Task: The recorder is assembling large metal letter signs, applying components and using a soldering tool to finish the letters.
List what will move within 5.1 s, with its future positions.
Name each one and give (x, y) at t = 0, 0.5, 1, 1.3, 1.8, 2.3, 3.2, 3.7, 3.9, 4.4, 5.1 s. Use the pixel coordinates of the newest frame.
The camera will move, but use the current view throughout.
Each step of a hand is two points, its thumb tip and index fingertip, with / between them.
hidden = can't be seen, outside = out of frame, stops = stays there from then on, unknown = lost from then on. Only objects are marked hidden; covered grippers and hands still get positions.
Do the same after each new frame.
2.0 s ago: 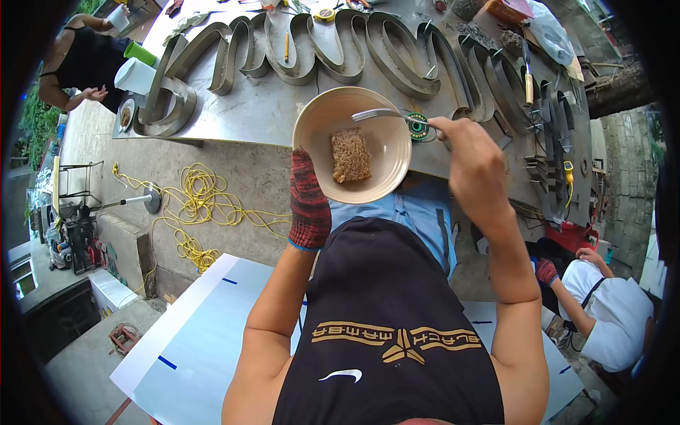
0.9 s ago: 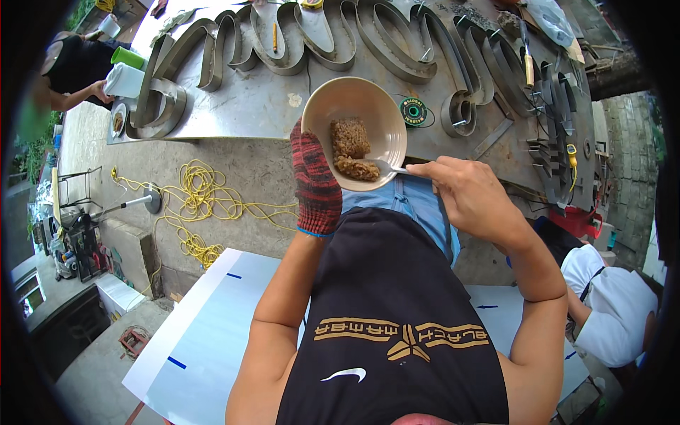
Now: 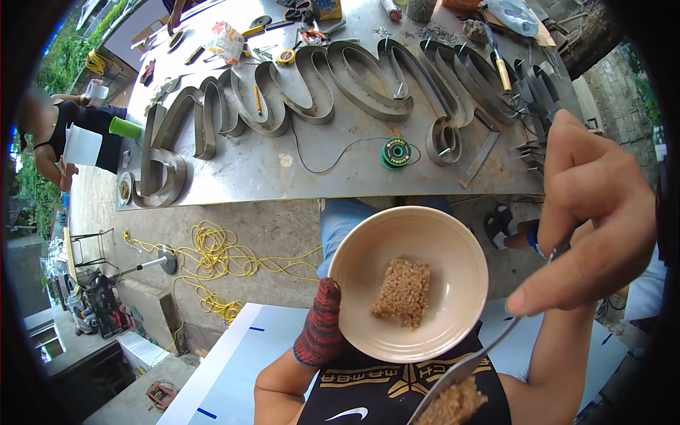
beige bowl with rice cake: (408, 284) (402, 265) (348, 225) (295, 206) (235, 192) (237, 189) (246, 172) stops
metal fork: (478, 356) (476, 275) (372, 207) (307, 201) (238, 186) (240, 184) (252, 161) stops
wooden-handled soldering iron: (497, 57) (497, 57) (497, 57) (497, 57) (494, 59) (502, 61) (418, 61) (405, 53) stops
left hand: (324, 278)/(364, 260) (311, 275)/(358, 251) (292, 245)/(316, 221) (262, 230)/(273, 215) (219, 210)/(227, 204) (224, 208)/(224, 206) (325, 163)/(320, 153) stops
right hand: (531, 294)/(518, 306) (526, 256)/(514, 244) (417, 246)/(396, 223) (458, 133)/(452, 111) (501, 82)/(503, 81) (505, 78)/(511, 80) (433, 75)/(431, 60) (415, 60)/(414, 52) (410, 59)/(415, 56) stops

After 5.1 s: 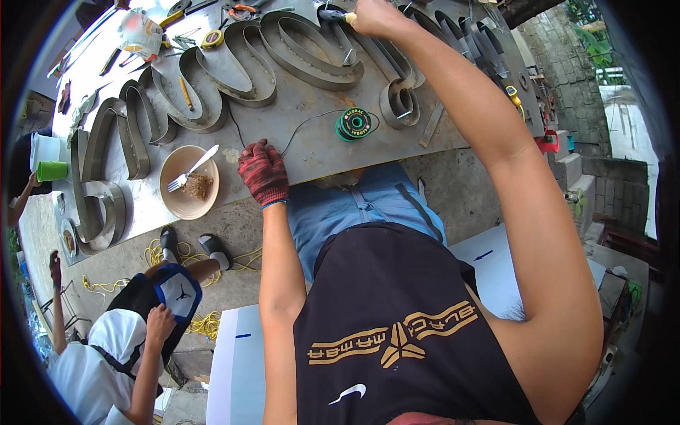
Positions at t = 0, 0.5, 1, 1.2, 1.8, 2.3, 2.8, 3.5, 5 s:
wooden-handled soldering iron: (344, 17) (344, 17) (343, 18) (341, 17) (362, 14) (471, 35) (464, 62) (465, 35) (446, 18)
left hand: (270, 149)/(264, 142) (270, 149)/(265, 141) (269, 149)/(264, 141) (269, 148)/(263, 141) (269, 149)/(263, 142) (266, 150)/(261, 144) (263, 153)/(259, 149) (260, 162)/(255, 155) (266, 147)/(261, 141)
right hand: (355, 21)/(359, 19) (346, 16)/(361, 19) (348, 17)/(365, 19) (347, 19)/(360, 20) (371, 15)/(381, 16) (480, 58)/(481, 53) (472, 96)/(472, 90) (465, 57)/(470, 56) (450, 126)/(449, 117)

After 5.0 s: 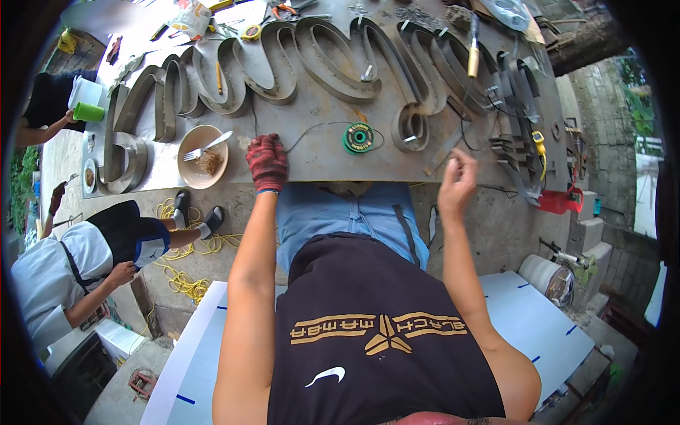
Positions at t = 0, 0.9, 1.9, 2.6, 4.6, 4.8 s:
green spool of solder wire: (358, 138) (358, 138) (331, 178) (327, 227) (222, 30) (230, 19)
left hand: (278, 143)/(275, 136) (341, 160)/(327, 122) (321, 178)/(312, 142) (299, 227)/(304, 188) (230, 33)/(212, 17) (241, 19)/(227, 6)
right hand: (453, 160)/(454, 151) (401, 190)/(399, 182) (310, 200)/(303, 194) (348, 195)/(345, 195) (352, 184)/(356, 183) (366, 156)/(369, 159)

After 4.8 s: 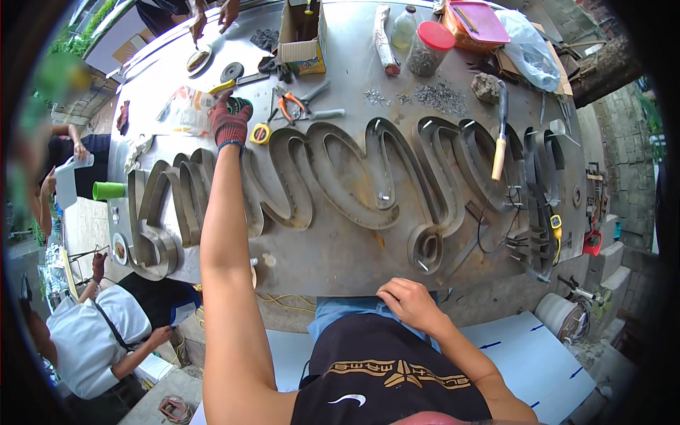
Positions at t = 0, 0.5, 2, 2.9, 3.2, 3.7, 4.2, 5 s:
green spool of solder wire: (238, 108) (240, 99) hidden (254, 86) stops
small white cup with handle: (558, 127) (558, 127) (561, 127) (530, 209) (476, 245) (460, 243) stops
left hand: (250, 107)/(232, 90) (250, 98)/(235, 76) (329, 282)/(317, 263) (321, 269)/(322, 260) (316, 274)/(317, 265) (309, 313)/(308, 306) (308, 314)/(305, 306) (315, 313)/(313, 306)
right hand: (381, 296)/(384, 294) (414, 250)/(414, 249) (562, 136)/(562, 136) (530, 231)/(534, 226) (478, 259)/(480, 258) (463, 252)/(463, 248) (391, 298)/(387, 295) (359, 309)/(361, 303)

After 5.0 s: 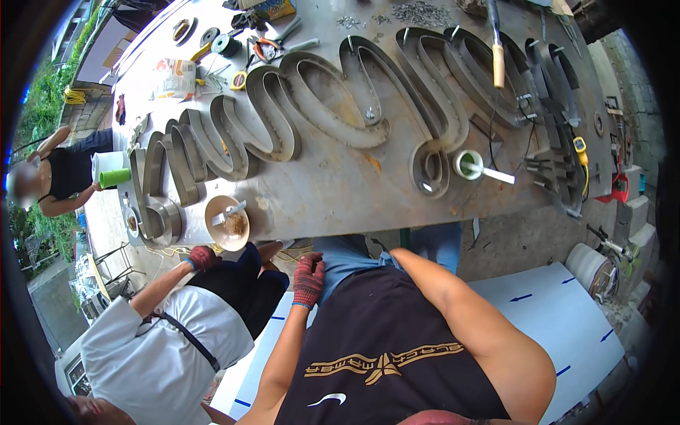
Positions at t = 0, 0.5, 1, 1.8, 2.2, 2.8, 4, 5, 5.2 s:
left hand: (321, 264)/(319, 256) (314, 251)/(313, 244) (313, 226)/(310, 215) (307, 187)/(300, 177) (306, 188)/(298, 176) (313, 168)/(311, 157) (326, 175)/(322, 171) (317, 173)/(314, 171) (317, 168)/(313, 163)
right hand: (374, 258)/(377, 253) (365, 259)/(368, 253) (369, 250)/(371, 242) (464, 219)/(465, 214) (463, 191)/(476, 192) (471, 207)/(483, 206) (254, 52)/(256, 54) (194, 49)/(194, 43) (278, 39)/(284, 33)

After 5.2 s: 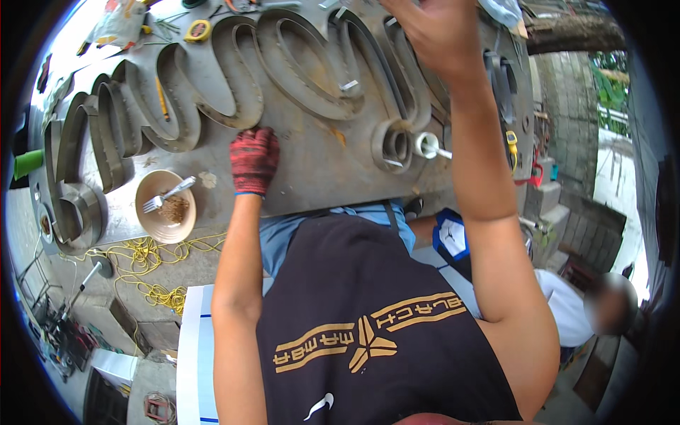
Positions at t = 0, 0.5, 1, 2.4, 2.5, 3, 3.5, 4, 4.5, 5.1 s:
thin metal applicator stick: hidden (450, 149) (429, 141) (393, 114) (378, 110) (350, 106) stops
right hand: outside (456, 152)/(459, 149) (434, 142)/(436, 138) (405, 116)/(408, 110) (386, 110)/(389, 105) (355, 105)/(356, 101) stops

